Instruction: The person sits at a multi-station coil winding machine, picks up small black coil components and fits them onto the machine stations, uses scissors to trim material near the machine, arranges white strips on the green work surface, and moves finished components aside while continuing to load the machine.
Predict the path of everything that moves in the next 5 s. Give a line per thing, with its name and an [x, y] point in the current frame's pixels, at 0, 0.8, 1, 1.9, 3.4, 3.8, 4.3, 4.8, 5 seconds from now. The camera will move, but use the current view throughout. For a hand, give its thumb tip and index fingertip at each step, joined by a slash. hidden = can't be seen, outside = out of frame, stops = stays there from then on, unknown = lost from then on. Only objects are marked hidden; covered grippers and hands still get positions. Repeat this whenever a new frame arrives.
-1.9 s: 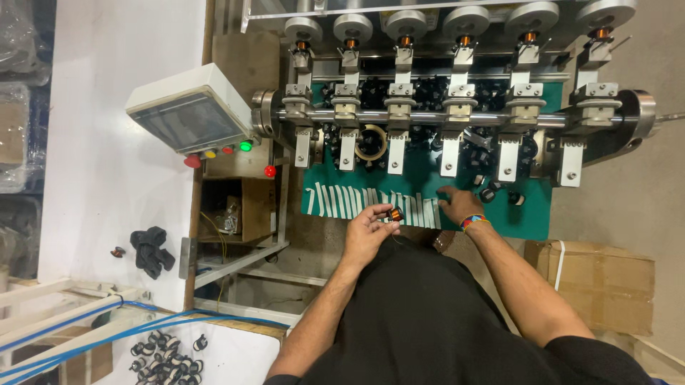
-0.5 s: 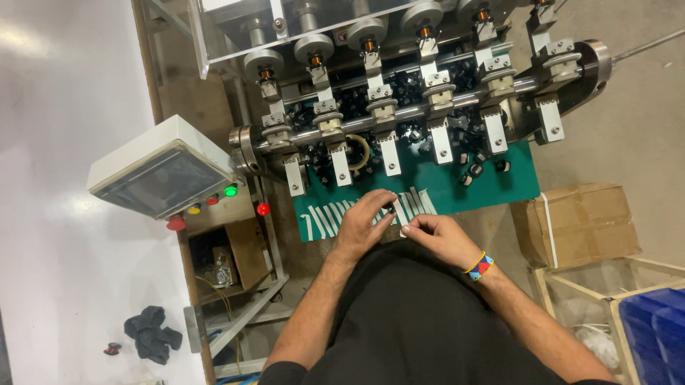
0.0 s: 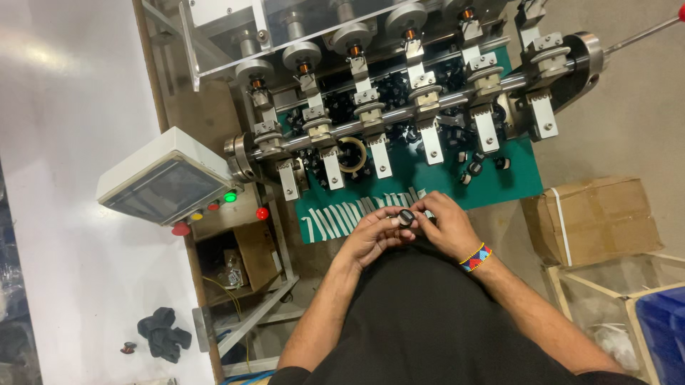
copper-wound black coil: [406, 218] [465, 212] [466, 211] [493, 172] stops
white tape strip: [412, 217] [469, 211] [465, 211] hidden hidden hidden hidden hidden hidden
handful of black bobbins: hidden hidden hidden hidden hidden [405, 171] [405, 210] [414, 212] [429, 209]
left hand: [393, 219]/[402, 212] [460, 222]/[451, 186] [466, 210]/[449, 191] [408, 144]/[392, 121] [415, 160]/[412, 137] [410, 144]/[414, 140] [405, 185]/[419, 182] [425, 193]/[428, 200] [442, 188]/[444, 195]
right hand: [417, 214]/[415, 210] [478, 208]/[474, 201] [480, 223]/[474, 205] [493, 239]/[495, 234] [497, 253]/[495, 252] [484, 248]/[484, 246] [414, 194]/[417, 189] [428, 198]/[423, 196] [451, 197]/[447, 192]

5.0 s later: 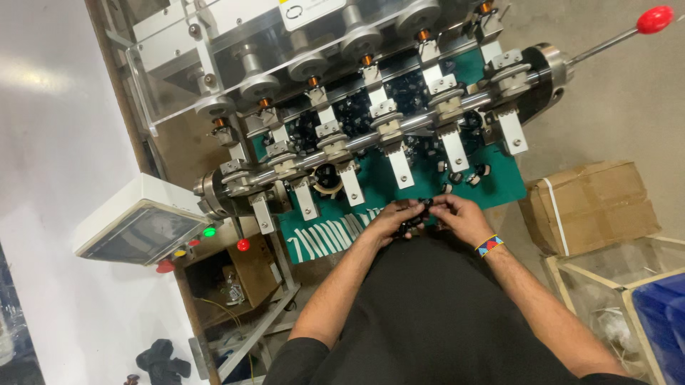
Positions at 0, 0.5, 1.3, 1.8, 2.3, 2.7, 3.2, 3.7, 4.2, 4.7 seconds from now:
handful of black bobbins: [410, 224] [420, 212] [388, 211] [384, 220] [425, 215] [448, 221] [444, 223] [428, 217] [414, 215] [396, 244]
black plastic bobbin: hidden hidden hidden [418, 192] [503, 175] [508, 161] [513, 155] stops
black plastic bobbin: hidden hidden hidden hidden hidden hidden [465, 201] [453, 176] hidden hidden
black plastic bobbin: hidden hidden hidden hidden hidden hidden hidden hidden [435, 208] [409, 189]
left hand: [422, 203]/[425, 207] [434, 183]/[434, 185] [387, 185]/[389, 184] [389, 204]/[394, 195] [435, 200]/[437, 194] [452, 212]/[452, 203] [445, 202]/[448, 203] [436, 208]/[432, 197] [430, 217]/[421, 204] [397, 231]/[393, 218]
right hand: [432, 209]/[428, 203] [453, 196]/[449, 185] [404, 167]/[411, 163] [414, 192]/[412, 186] [498, 179]/[492, 173] [500, 158]/[495, 159] [460, 214]/[462, 193] [457, 181]/[450, 175] [448, 193]/[434, 198] [409, 194]/[408, 188]

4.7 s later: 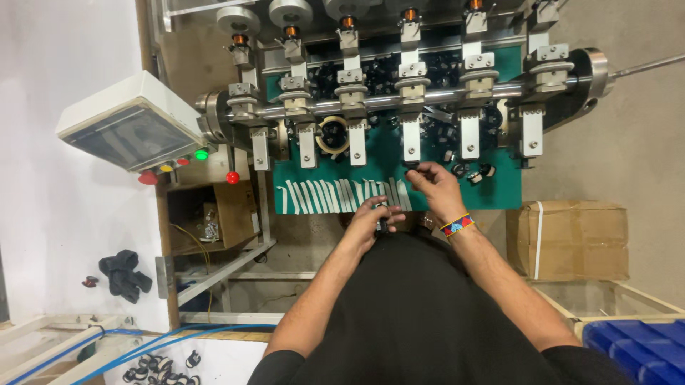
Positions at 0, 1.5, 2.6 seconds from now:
handful of black bobbins: [382, 220] [329, 202] [307, 209]
left hand: [387, 208]/[387, 195] [342, 207]/[328, 196] [311, 213]/[316, 199]
right hand: [410, 174]/[411, 168] [360, 191]/[356, 189] [336, 173]/[333, 181]

